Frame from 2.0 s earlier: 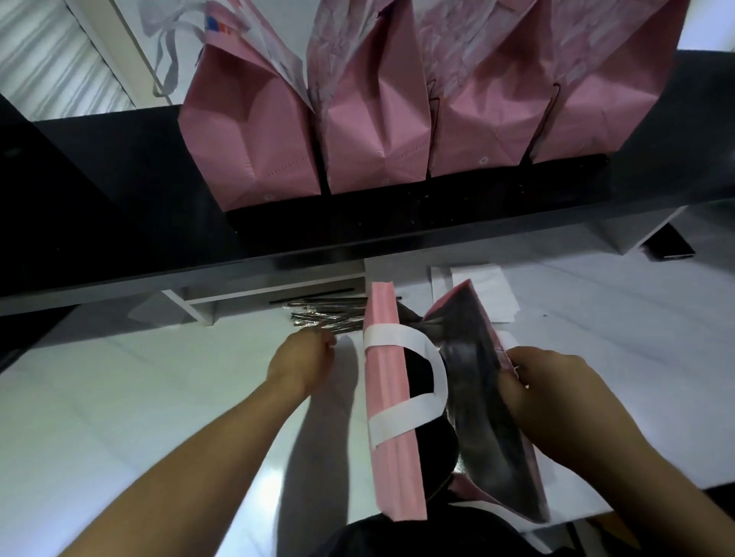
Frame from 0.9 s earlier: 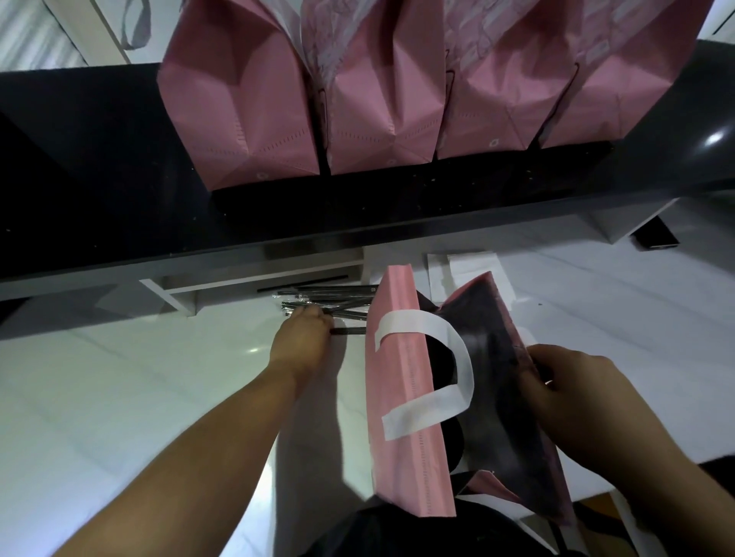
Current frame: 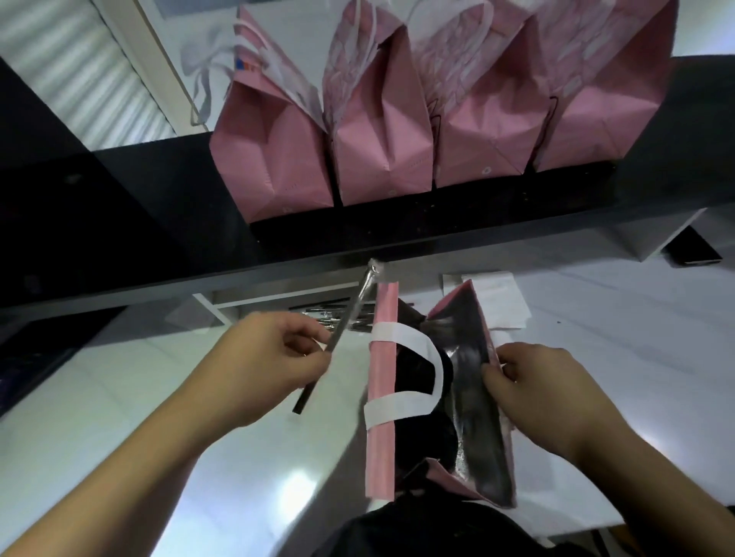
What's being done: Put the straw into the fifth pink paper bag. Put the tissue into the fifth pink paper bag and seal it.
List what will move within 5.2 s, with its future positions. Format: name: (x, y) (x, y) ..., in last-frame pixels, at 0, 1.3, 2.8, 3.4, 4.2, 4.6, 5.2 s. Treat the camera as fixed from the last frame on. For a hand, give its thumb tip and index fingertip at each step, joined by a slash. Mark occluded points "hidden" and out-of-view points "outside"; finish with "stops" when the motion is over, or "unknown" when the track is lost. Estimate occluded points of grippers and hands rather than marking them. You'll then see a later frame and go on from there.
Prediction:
pink patterned bag with white handles: (436, 396) (441, 410) (434, 386) (431, 379) (433, 382) (434, 389) (426, 399)
black straw in clear wrapper: (338, 335) hidden hidden (430, 431) (430, 431) hidden hidden
white folded tissue: (497, 299) (497, 299) (497, 299) (482, 298) (501, 303) (524, 303) (422, 401)
left hand: (325, 358)/(331, 346) (424, 475)/(376, 443) (353, 316)/(367, 323) (351, 323)/(362, 330) (349, 325)/(365, 328) (342, 318)/(358, 324) (348, 310)/(359, 318)
right hand: (488, 360)/(503, 391) (468, 336)/(466, 292) (503, 317)/(495, 303) (493, 305)/(488, 296) (511, 289)/(516, 305) (525, 278)/(512, 277) (420, 379)/(414, 381)

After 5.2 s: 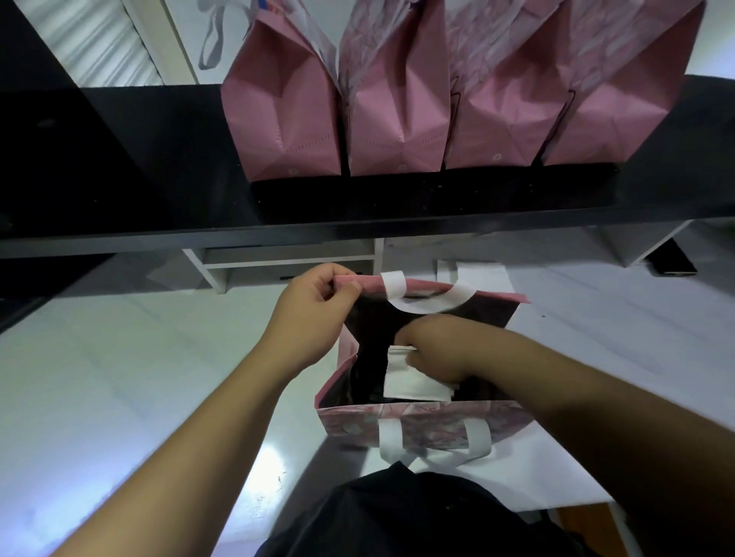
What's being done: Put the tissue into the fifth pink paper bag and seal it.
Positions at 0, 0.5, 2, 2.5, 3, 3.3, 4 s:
pink patterned bag with white handles: (423, 370) (422, 369) (427, 383) (430, 386) (432, 389) (434, 389) (427, 388)
left hand: (352, 275)/(363, 285) (347, 278)/(360, 288) (349, 379)/(345, 310) (369, 364)/(379, 336) (398, 320)/(393, 331) (390, 338)/(378, 342) (347, 368)/(356, 366)
right hand: (414, 353)/(407, 355) (430, 355)/(397, 334) (492, 373)/(514, 316) (498, 372)/(488, 349) (498, 375)/(485, 348) (503, 376)/(487, 353) (511, 364)/(505, 365)

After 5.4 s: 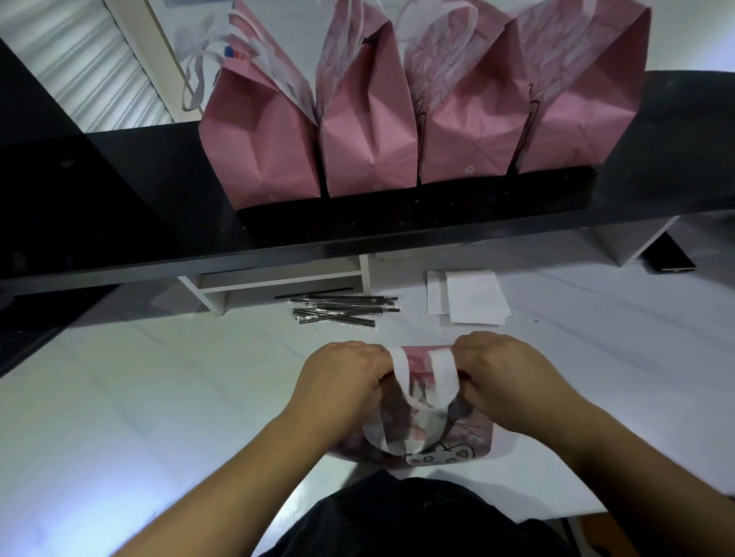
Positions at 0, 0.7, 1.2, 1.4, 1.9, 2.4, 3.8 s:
pink patterned bag with white handles: (416, 404) (405, 404) (399, 405) (397, 404) (486, 372) (716, 273) (708, 49)
left hand: (373, 385)/(378, 388) (313, 373)/(326, 365) (321, 364)/(330, 353) (324, 345)/(333, 335) (427, 366)/(428, 331) (658, 321)/(632, 271) (729, 79)/(696, 51)
right hand: (459, 380)/(452, 381) (486, 374)/(478, 370) (448, 403)/(437, 362) (456, 396)/(443, 381) (577, 334)/(567, 357) outside outside

